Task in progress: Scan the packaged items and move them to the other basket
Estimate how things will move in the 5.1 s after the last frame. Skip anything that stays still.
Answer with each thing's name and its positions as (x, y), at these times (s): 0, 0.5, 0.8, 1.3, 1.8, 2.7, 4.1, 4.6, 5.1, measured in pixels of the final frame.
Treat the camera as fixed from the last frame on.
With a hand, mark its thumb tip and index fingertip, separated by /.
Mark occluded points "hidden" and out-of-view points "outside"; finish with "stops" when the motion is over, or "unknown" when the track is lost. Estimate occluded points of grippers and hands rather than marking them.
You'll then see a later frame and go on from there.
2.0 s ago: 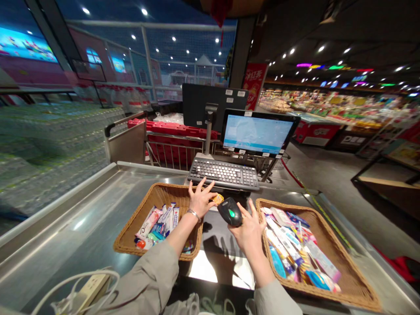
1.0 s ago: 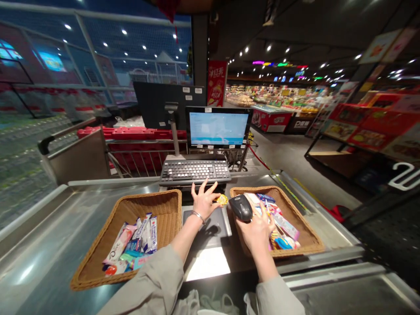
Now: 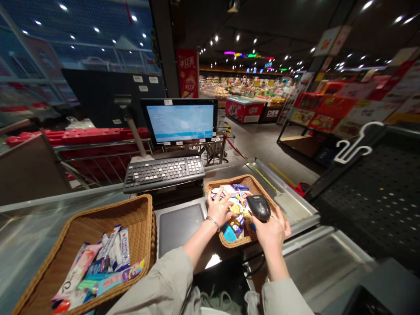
black handheld barcode scanner: (259, 208) (265, 207) (266, 207) (257, 201) (234, 196) (191, 200) (164, 210) (168, 210) (170, 210)
left hand: (234, 212)/(234, 206) (244, 214)/(242, 207) (241, 205)/(242, 199) (235, 204)/(235, 194) (218, 202)/(216, 191) (154, 212)/(152, 203) (110, 256)/(103, 257) (117, 270)/(104, 259) (108, 276)/(110, 258)
right hand: (253, 212)/(259, 210) (260, 211)/(266, 209) (261, 209)/(266, 209) (252, 206)/(258, 204) (230, 201)/(237, 199) (188, 208)/(193, 199) (160, 219)/(167, 211) (163, 218)/(171, 210) (167, 217)/(174, 209)

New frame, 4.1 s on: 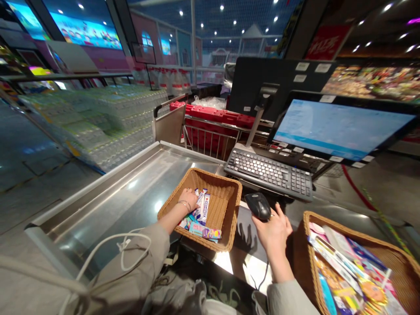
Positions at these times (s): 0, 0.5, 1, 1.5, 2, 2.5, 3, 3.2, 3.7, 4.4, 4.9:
black handheld barcode scanner: (259, 207) (263, 209) (264, 210) (269, 213) (271, 213) (274, 216) (276, 217) (277, 218) (279, 220) (278, 222) (277, 223)
red and blue candy pack: hidden hidden hidden hidden (213, 203) (208, 204) (208, 205) (210, 203) (229, 193) (248, 193) (255, 194)
left hand: (200, 206)/(196, 203) (200, 219)/(194, 203) (195, 218)/(198, 206) (197, 210)/(197, 203) (214, 197)/(209, 194) (201, 204)/(204, 198) (204, 208)/(204, 202) (206, 204)/(206, 200) (224, 193)/(226, 191) (241, 194)/(243, 190) (249, 195)/(251, 192)
right hand: (254, 213)/(258, 209) (260, 215)/(263, 210) (261, 216)/(266, 211) (265, 219)/(270, 213) (267, 221)/(273, 214) (271, 223)/(276, 216) (272, 224)/(279, 217) (273, 225)/(279, 219) (276, 228)/(283, 220) (278, 232)/(281, 223) (278, 234)/(279, 226)

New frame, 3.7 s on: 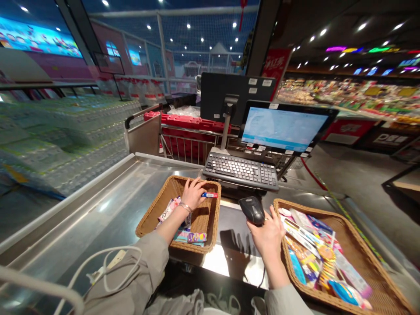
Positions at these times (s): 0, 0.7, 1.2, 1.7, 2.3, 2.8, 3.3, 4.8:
black handheld barcode scanner: (253, 211) (251, 212) (251, 214) (251, 213) (250, 214) (251, 215) (262, 217) (338, 251)
red and blue candy pack: (209, 195) (225, 192) (231, 192) (234, 192) (235, 194) (236, 193) (245, 195) (302, 223)
left hand: (205, 197)/(207, 194) (219, 194)/(220, 190) (226, 194)/(227, 191) (228, 194)/(229, 192) (229, 195)/(231, 192) (231, 195)/(232, 191) (239, 196)/(241, 193) (293, 220)/(300, 218)
right hand: (250, 219)/(256, 210) (252, 221)/(254, 213) (252, 224)/(253, 216) (252, 223)/(252, 216) (252, 224)/(252, 215) (253, 225)/(253, 217) (262, 227)/(263, 218) (329, 254)/(343, 252)

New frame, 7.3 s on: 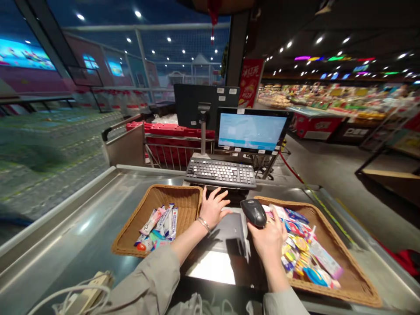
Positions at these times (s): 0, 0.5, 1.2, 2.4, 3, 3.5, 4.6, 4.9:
black handheld barcode scanner: (254, 213) (222, 212) (205, 216) (212, 219) (216, 218) stops
light purple candy pack: hidden (182, 247) (182, 247) (182, 247) (183, 242) (181, 237) (170, 225) (167, 220)
left hand: (232, 211)/(231, 203) (195, 212)/(195, 205) (173, 221)/(173, 215) (180, 259)/(180, 248) (176, 248)/(177, 238) (174, 241)/(174, 233) (167, 225)/(169, 222) (157, 229)/(162, 224)
right hand: (250, 219)/(255, 214) (220, 221)/(224, 212) (204, 224)/(206, 218) (211, 227)/(213, 220) (215, 227)/(217, 218) stops

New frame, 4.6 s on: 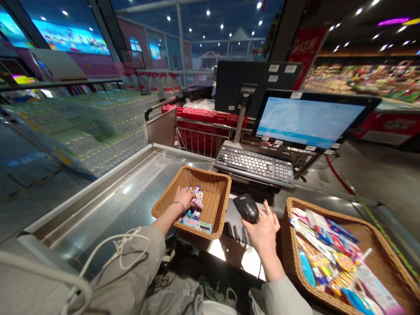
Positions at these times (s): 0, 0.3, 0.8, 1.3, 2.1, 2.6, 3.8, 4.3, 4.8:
black handheld barcode scanner: (246, 208) (247, 209) (248, 209) (253, 211) (253, 210) (257, 211) (258, 206) stops
light purple candy pack: (197, 204) (195, 199) (200, 199) (202, 199) (201, 196) (202, 195) (235, 185) (239, 187) (239, 187)
left hand: (194, 203)/(196, 201) (185, 204)/(189, 202) (193, 202)/(196, 197) (197, 207)/(198, 201) (198, 196)/(199, 193) (199, 201)/(200, 196) (229, 188)/(232, 183) (232, 189)/(236, 183) (232, 188)/(237, 183)
right hand: (245, 217)/(247, 209) (245, 217)/(247, 211) (245, 217)/(248, 209) (251, 219)/(255, 211) (251, 218)/(255, 209) (255, 219)/(259, 208) (259, 214)/(259, 207) stops

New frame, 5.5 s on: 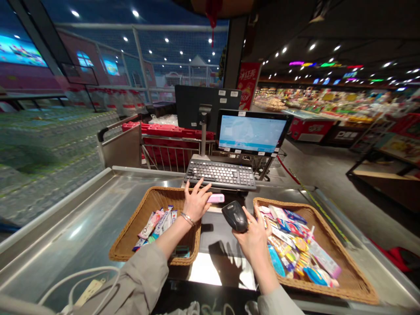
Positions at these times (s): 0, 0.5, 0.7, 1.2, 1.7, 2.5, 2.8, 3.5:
black handheld barcode scanner: (235, 216) (255, 222) (263, 225) (285, 232) (305, 245) (345, 272) (342, 268) (284, 222)
light purple candy pack: (217, 199) (234, 202) (242, 204) (262, 210) (282, 226) (296, 253) (286, 261) (286, 261)
left hand: (210, 203)/(214, 196) (228, 205)/(231, 198) (236, 207)/(239, 199) (255, 212)/(259, 206) (274, 227)/(279, 221) (291, 258)/(291, 248) (293, 255)/(291, 243) (245, 217)/(244, 206)
right hand: (238, 227)/(236, 219) (255, 231)/(255, 221) (262, 232)/(264, 222) (279, 237)/(286, 232) unknown

